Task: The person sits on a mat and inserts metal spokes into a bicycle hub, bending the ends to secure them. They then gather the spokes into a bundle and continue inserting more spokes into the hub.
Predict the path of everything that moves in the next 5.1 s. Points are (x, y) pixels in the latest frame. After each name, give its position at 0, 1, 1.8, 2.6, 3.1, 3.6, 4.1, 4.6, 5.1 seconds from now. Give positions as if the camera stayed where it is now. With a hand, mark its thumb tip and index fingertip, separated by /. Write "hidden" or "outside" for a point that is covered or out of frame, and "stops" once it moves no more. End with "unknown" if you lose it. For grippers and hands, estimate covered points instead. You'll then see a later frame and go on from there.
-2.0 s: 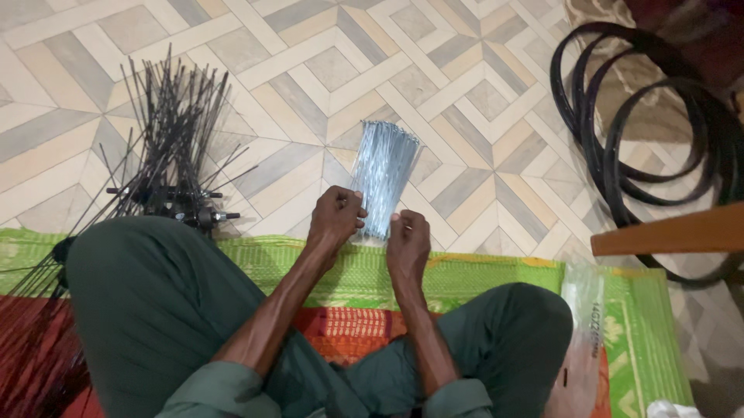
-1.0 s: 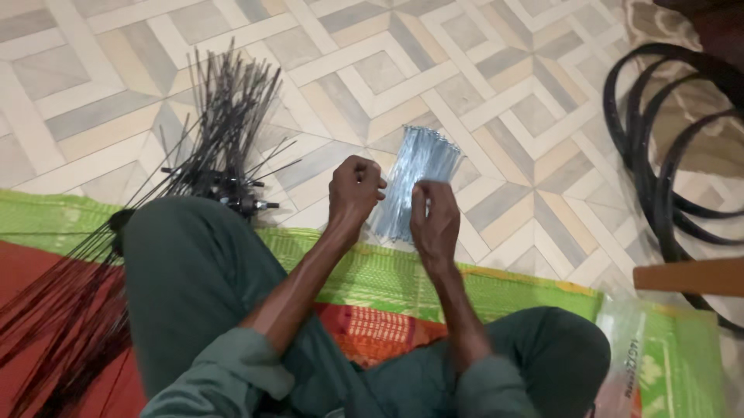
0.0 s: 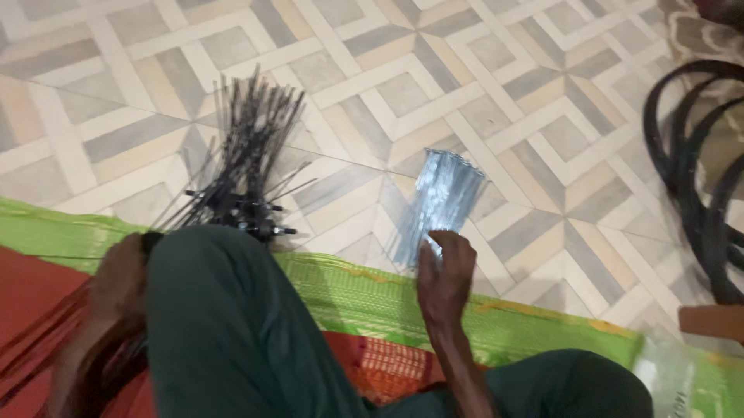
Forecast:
bundle of silver spokes: (442, 207) (506, 203) (498, 199) (521, 221) stops
black bicycle hub with spokes: (151, 242) (151, 242) (151, 242) (107, 132) (320, 79) (475, 169) (483, 139) (487, 94) (502, 89)
left hand: (164, 249)/(148, 239) (164, 259)/(143, 230) (163, 260)/(101, 222) (136, 174)/(65, 143) (292, 133)/(288, 41) (428, 196)/(453, 133) (441, 161)/(441, 80) (436, 102)/(448, 156) (455, 130)/(434, 193)
right hand: (422, 245)/(431, 234) (484, 221)/(492, 198) (482, 228)/(488, 207) (492, 243)/(504, 222) (442, 232)/(522, 162) (434, 206)/(488, 124) (460, 181)/(525, 116) (455, 129)/(530, 97) (462, 121)/(512, 106)

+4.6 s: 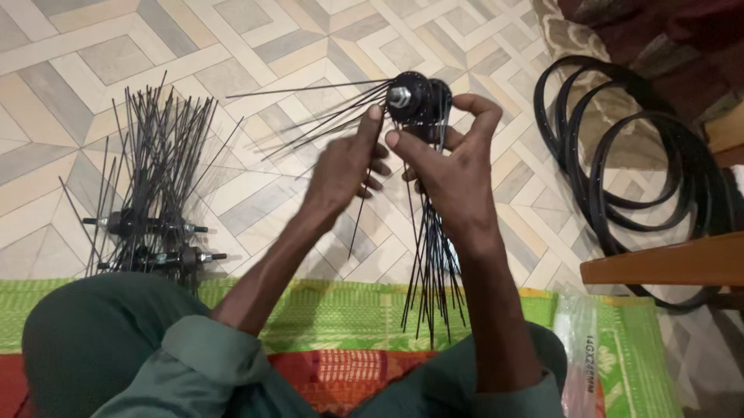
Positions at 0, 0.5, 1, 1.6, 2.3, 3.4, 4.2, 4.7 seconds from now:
black bicycle hub with spokes: (418, 100) (429, 94) (387, 125) (386, 143) (352, 147) (368, 139) (371, 146) (387, 181)
left hand: (370, 110)/(383, 161) (391, 135)/(375, 199) (309, 95)/(361, 90) (348, 52)/(369, 39) (323, 34)/(322, 36) (326, 32)/(328, 45) (334, 57)/(334, 73) (363, 96)/(334, 136)
right hand: (396, 136)/(456, 101) (402, 128)/(443, 110) (371, 168)/(367, 161) (375, 195)/(372, 177) (390, 240)/(393, 198) (368, 209)/(405, 174) (634, 286)/(550, 198) (462, 106)/(446, 114)

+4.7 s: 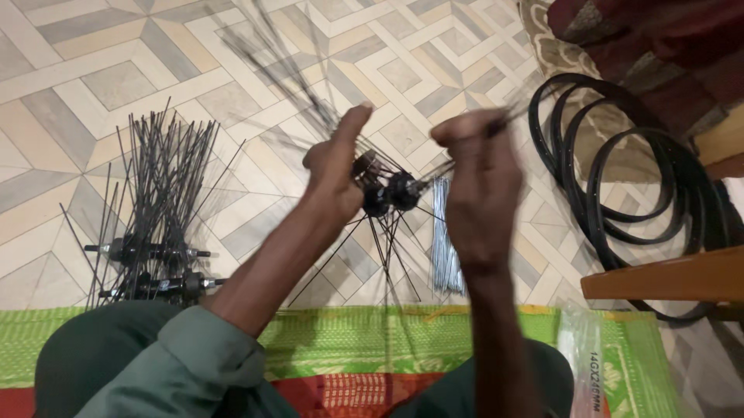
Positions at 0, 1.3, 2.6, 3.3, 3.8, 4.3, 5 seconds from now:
black bicycle hub with spokes: (391, 194) (377, 182) (386, 172) (360, 127) (375, 133) (364, 142) (382, 171)
left hand: (367, 111)/(337, 149) (367, 64)/(354, 74) (368, 59)/(359, 67) (285, 65)/(287, 70) (298, 72)/(302, 83) (302, 61)/(305, 68) (345, 79)/(342, 90)
right hand: (467, 124)/(450, 130) (452, 215)/(431, 215) (360, 219)/(408, 185) (338, 261)/(338, 234) (366, 230)/(413, 197) (421, 264)/(415, 223) (561, 188)/(533, 186)

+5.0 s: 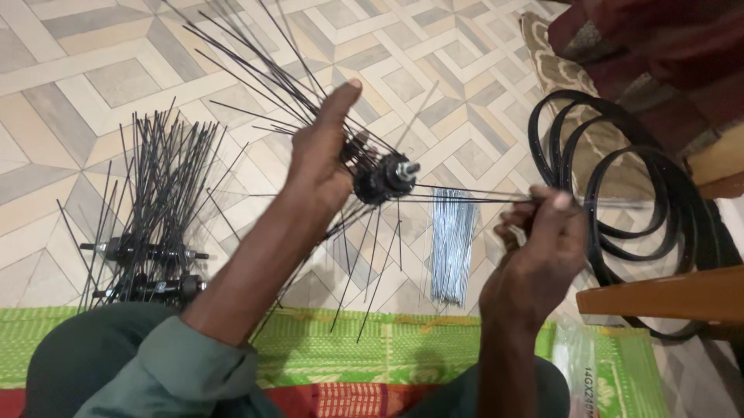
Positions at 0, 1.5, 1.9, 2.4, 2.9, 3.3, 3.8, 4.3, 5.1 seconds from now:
bundle of silver spokes: (452, 244) (452, 244) (452, 244) (452, 244) (452, 244) (452, 244) (472, 239) (479, 222) (482, 231)
black bicycle hub with spokes: (384, 179) (385, 175) (398, 177) (380, 160) (404, 181) (386, 144) (342, 124) (321, 107) (333, 109)
small bunch of loose black spokes: (366, 267) (366, 267) (366, 267) (366, 267) (366, 267) (366, 267) (366, 267) (366, 267) (389, 243)
left hand: (349, 89)/(345, 99) (340, 90)/(339, 95) (348, 98)/(348, 104) (329, 79)/(326, 82) (364, 89)/(365, 101) (326, 60)/(322, 78) (282, 40)/(273, 71) (255, 31)/(255, 64) (241, 27)/(256, 59)
right hand: (560, 199)/(532, 196) (481, 222)/(469, 213) (422, 203)/(430, 186) (413, 269)/(409, 259) (438, 171)/(454, 141) (459, 254)/(456, 246) (441, 259)/(473, 249) (449, 235)/(467, 222) (368, 228)/(371, 226)

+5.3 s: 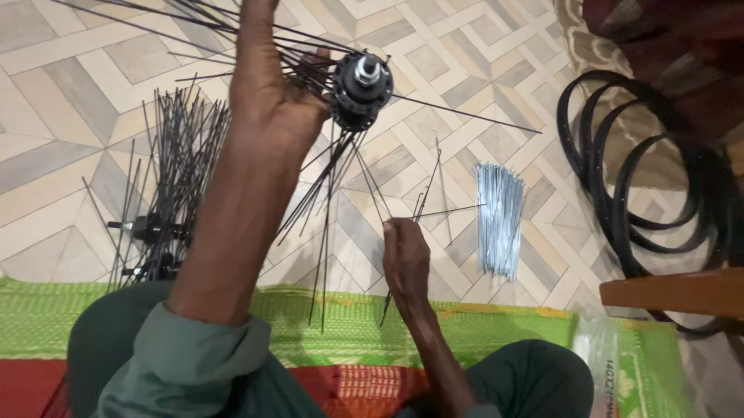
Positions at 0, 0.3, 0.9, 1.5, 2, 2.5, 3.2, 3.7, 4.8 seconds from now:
black bicycle hub with spokes: (360, 91) (351, 104) (358, 104) (361, 105) (359, 104) (328, 73) (343, 87) (376, 117) (372, 110)
small bunch of loose black spokes: (405, 232) (401, 244) (403, 234) (406, 201) (425, 222) (530, 205) (460, 239) (419, 251) (427, 254)
left hand: outside/(274, 11) outside/(268, 8) outside/(279, 6) (282, 5)/(281, 13) outside/(277, 10) outside/(236, 20) outside/(258, 12) (319, 3)/(321, 19) (296, 5)/(309, 35)
right hand: (391, 231)/(390, 228) (452, 229)/(457, 211) (429, 250)/(425, 229) (405, 204)/(411, 190) (422, 218)/(429, 205) (545, 191)/(554, 176) (468, 223)/(487, 201) (420, 213)/(423, 208) (348, 296)/(345, 263)

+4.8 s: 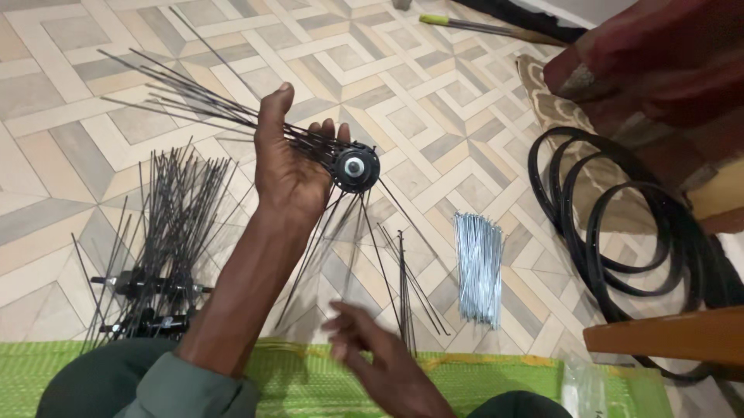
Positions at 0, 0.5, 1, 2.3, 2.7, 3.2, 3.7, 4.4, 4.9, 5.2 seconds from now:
black bicycle hub with spokes: (355, 168) (362, 194) (359, 225) (364, 240) (378, 227) (417, 198) (414, 193) (384, 212) (373, 200) (394, 220)
left hand: (289, 89)/(299, 107) (320, 103)/(315, 113) (354, 123)/(350, 128) (357, 128)/(352, 161) (368, 133)/(354, 162) (406, 243)/(420, 173) (406, 221)/(413, 193) (379, 235)/(383, 221) (371, 223)/(387, 195) (390, 241)/(420, 197)
right hand: (335, 341)/(332, 308) (442, 237)/(429, 219) (526, 196)/(514, 191) (350, 266)/(370, 205) (367, 227)/(382, 192) (397, 202)/(429, 178) (397, 219)/(438, 187) (409, 240)/(430, 191) (498, 244)/(484, 234) (546, 222)/(537, 212)

